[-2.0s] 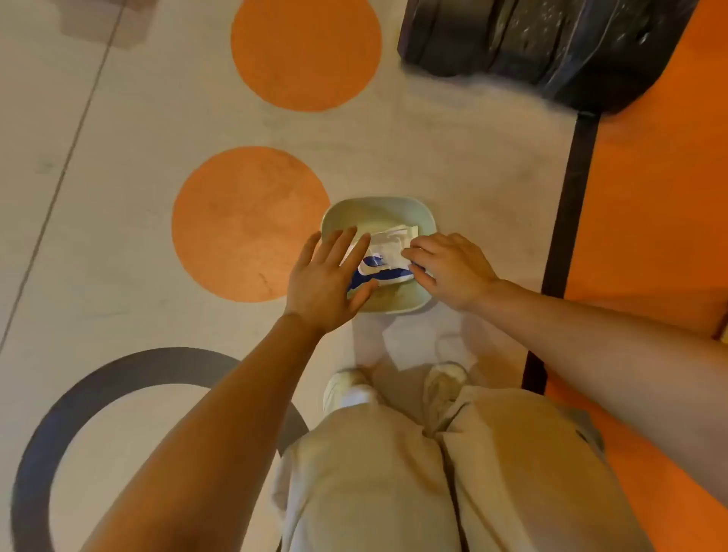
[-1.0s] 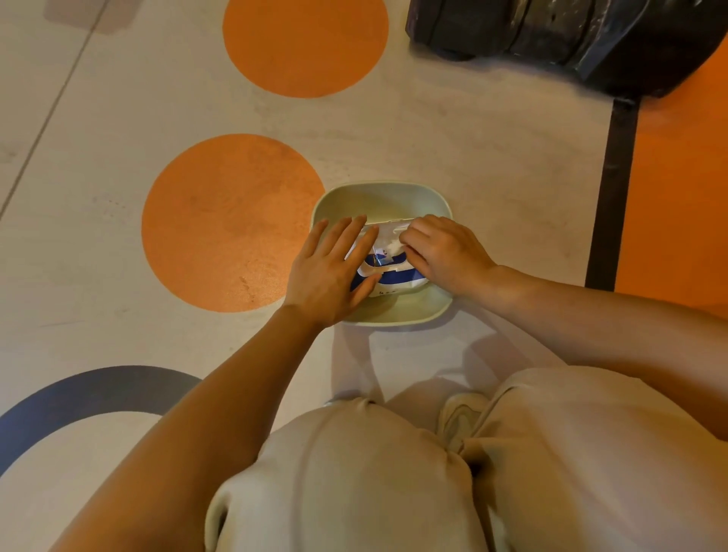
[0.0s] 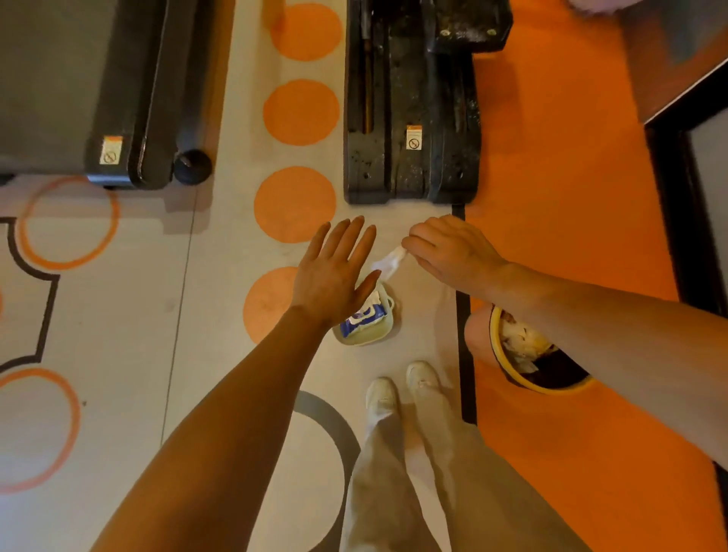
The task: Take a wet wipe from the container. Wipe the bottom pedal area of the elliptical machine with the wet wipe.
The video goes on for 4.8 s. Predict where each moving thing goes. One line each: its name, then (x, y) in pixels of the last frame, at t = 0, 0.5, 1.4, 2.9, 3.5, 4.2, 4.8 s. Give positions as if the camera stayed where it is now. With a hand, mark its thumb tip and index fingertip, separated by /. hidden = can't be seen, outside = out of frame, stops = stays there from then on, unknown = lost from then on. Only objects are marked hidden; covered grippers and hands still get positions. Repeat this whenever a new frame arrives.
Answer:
white wet wipe: (389, 263) (537, 192) outside (638, 38) (495, 133) (457, 171) (450, 173)
left hand: (378, 270)/(365, 229) (522, 215)/(504, 161) outside (661, 37)/(599, 47) (507, 147)/(476, 152) (475, 181)/(448, 184) (477, 182)/(447, 184)
right hand: (421, 262)/(408, 246) (579, 198)/(577, 174) outside (650, 19)/(639, 20) (500, 127)/(500, 124) (475, 178)/(454, 172) (469, 180)/(444, 172)

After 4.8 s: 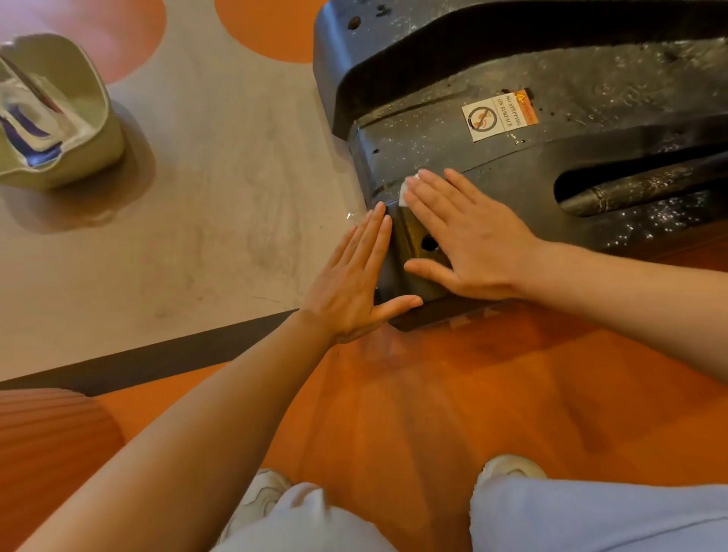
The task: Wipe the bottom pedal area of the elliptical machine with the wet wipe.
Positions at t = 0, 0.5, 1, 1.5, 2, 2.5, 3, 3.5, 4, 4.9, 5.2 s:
white wet wipe: (406, 193) (432, 201) (435, 239) (459, 242) (507, 213) (522, 207) (537, 212) (587, 218) (629, 209) (643, 205) (720, 168)
left hand: (417, 293)/(386, 216) (421, 292)/(396, 215) (423, 293)/(410, 223) (432, 282)/(420, 216) (441, 279)/(431, 215) (458, 275)/(448, 212) (470, 266)/(462, 202) (506, 264)/(505, 197) (541, 262)/(539, 193) (545, 261)/(545, 192) (545, 261)/(545, 192)
right hand: (407, 255)/(409, 185) (426, 275)/(432, 202) (440, 310)/(435, 240) (457, 326)/(459, 243) (491, 289)/(507, 210) (497, 281)/(519, 204) (515, 282)/(534, 212) (576, 267)/(591, 217) (609, 257)/(627, 205) (620, 260)/(633, 203) (689, 185)/(691, 164)

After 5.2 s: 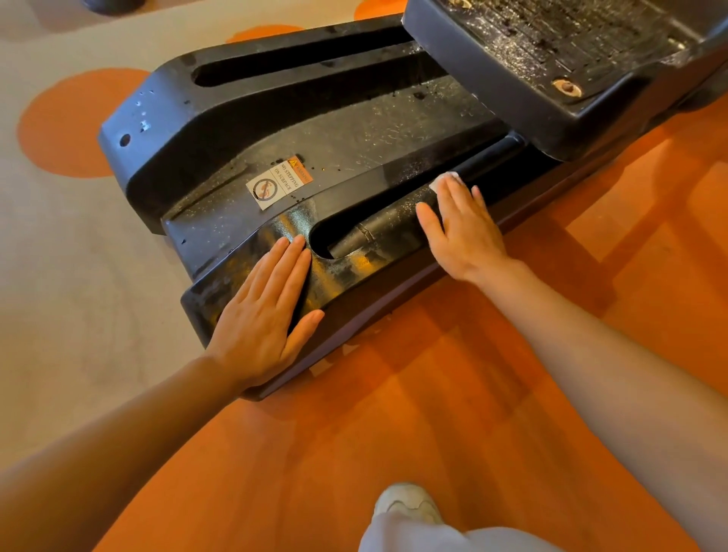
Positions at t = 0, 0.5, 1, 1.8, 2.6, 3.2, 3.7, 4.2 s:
white wet wipe: (444, 182) (432, 185) (410, 201) (413, 194) (416, 156) (430, 146) (347, 178) (307, 201)
left hand: (321, 305)/(305, 245) (322, 305)/(306, 245) (321, 306)/(305, 246) (309, 289)/(308, 238) (322, 269)/(326, 225) (321, 268)/(327, 225) (301, 260)/(305, 223) (265, 267)/(264, 226)
right hand: (421, 204)/(434, 181) (419, 207)/(415, 189) (397, 234)/(402, 198) (417, 216)/(406, 193) (429, 173)/(427, 143) (408, 174)/(428, 142) (354, 212)/(346, 170) (332, 202)/(303, 185)

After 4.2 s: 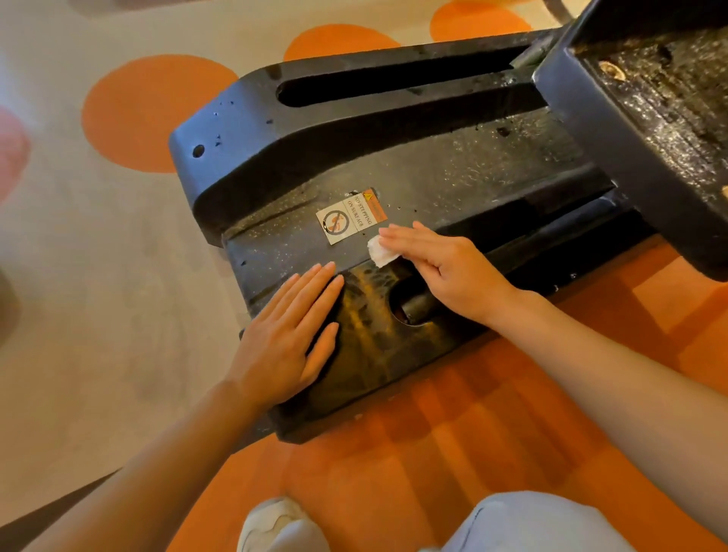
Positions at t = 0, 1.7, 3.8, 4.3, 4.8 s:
white wet wipe: (383, 249) (235, 227) (285, 248) (275, 198) (300, 183)
left hand: (335, 320)/(338, 275) (291, 358)/(294, 317) (289, 358)/(293, 317) (299, 349)/(297, 315) (305, 341)/(300, 309)
right hand: (411, 255)/(382, 232) (260, 245)/(237, 224) (324, 245)/(295, 257) (307, 216)/(279, 201) (322, 204)/(298, 186)

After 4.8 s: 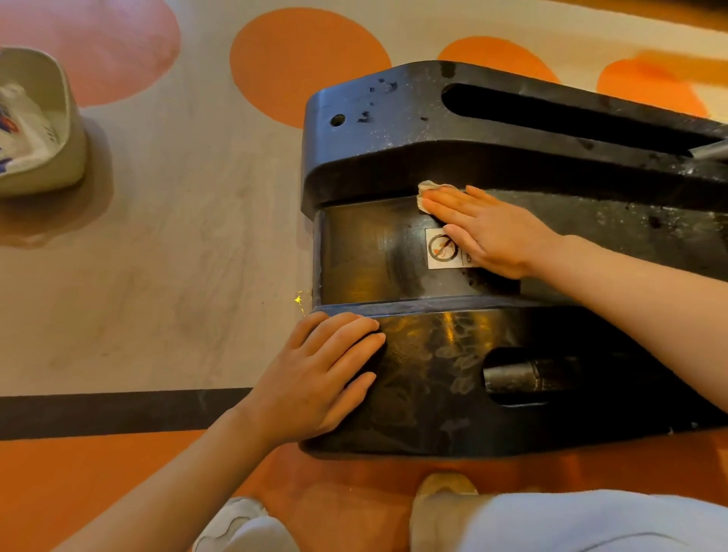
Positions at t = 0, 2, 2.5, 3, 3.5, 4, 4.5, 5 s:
white wet wipe: (429, 195) (457, 237) (437, 251) (418, 264) (520, 200) (527, 205) (549, 205) (620, 227)
left hand: (375, 366)/(381, 327) (401, 364)/(421, 327) (396, 364)/(419, 329) (397, 362)/(420, 327) (397, 364)/(419, 329) (407, 368)/(424, 327) stops
right hand: (444, 225)/(422, 195) (479, 269)/(449, 240) unknown

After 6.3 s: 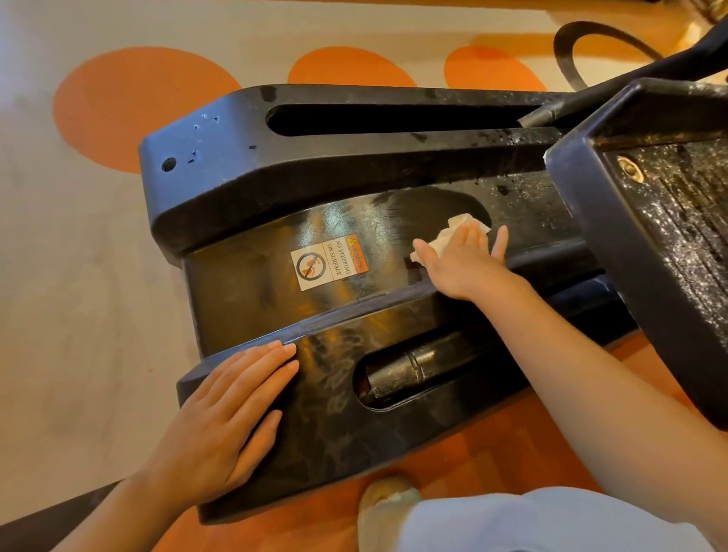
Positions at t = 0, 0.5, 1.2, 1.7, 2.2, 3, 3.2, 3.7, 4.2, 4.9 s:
white wet wipe: (450, 236) (500, 245) (440, 187) (401, 198) (338, 144) (237, 146) (179, 181) (232, 143) (146, 159) (141, 153)
left hand: (282, 403)/(296, 353) (283, 407)/(301, 350) (283, 407)/(302, 352) (285, 397)/(299, 350) (281, 399)/(298, 351) (278, 397)/(299, 351) (276, 395)/(293, 348) (186, 279)/(155, 228) (195, 239)/(146, 201) (181, 241)/(154, 213)
right hand: (415, 242)/(463, 223) (413, 240)/(469, 245) (389, 207)/(418, 185) (399, 212)/(407, 173) (324, 184)/(317, 139) (232, 173)/(224, 126) (183, 202)/(159, 160) (220, 169)/(224, 123) (170, 198)/(139, 167) (140, 175)/(115, 146)

